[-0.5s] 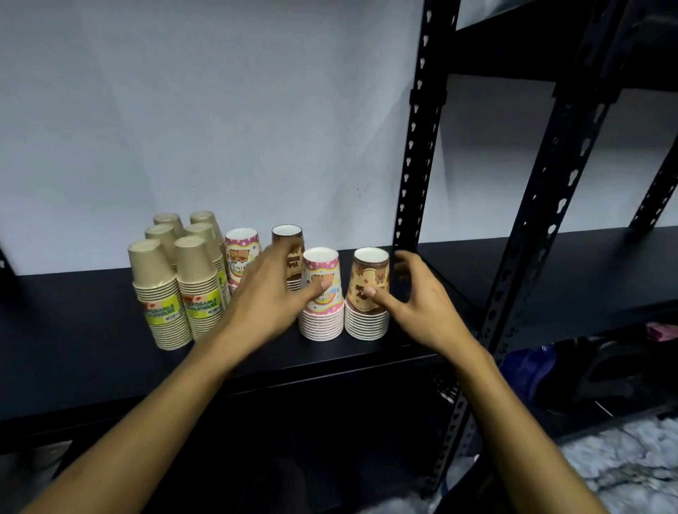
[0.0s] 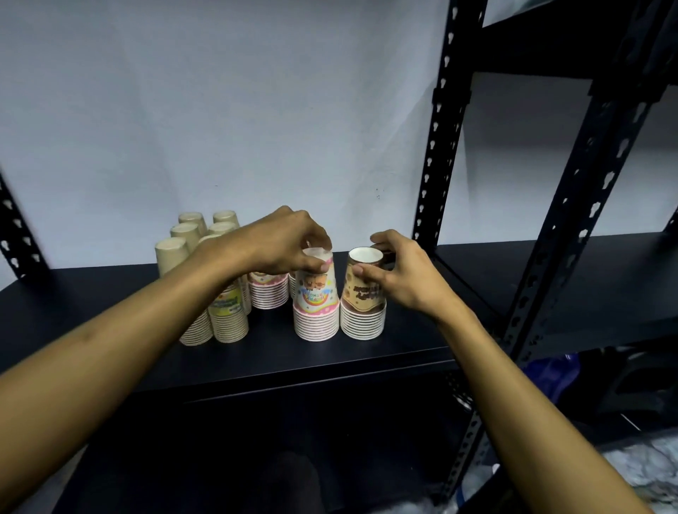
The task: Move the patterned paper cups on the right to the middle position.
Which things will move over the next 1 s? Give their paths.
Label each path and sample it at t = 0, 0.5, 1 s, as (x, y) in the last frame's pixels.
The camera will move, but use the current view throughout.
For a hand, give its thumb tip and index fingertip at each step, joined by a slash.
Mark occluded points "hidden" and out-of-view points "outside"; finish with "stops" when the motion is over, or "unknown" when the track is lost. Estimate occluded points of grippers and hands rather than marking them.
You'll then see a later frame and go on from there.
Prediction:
stack of pink patterned paper cups: (316, 297) (270, 294) (266, 294)
stack of brown patterned paper cups: (363, 296) (319, 288) (314, 287)
left hand: (327, 266)/(327, 249) (278, 264)/(290, 242) (275, 266)/(286, 244)
right hand: (354, 268)/(372, 238) (309, 263)/(319, 244) (307, 262)/(312, 240)

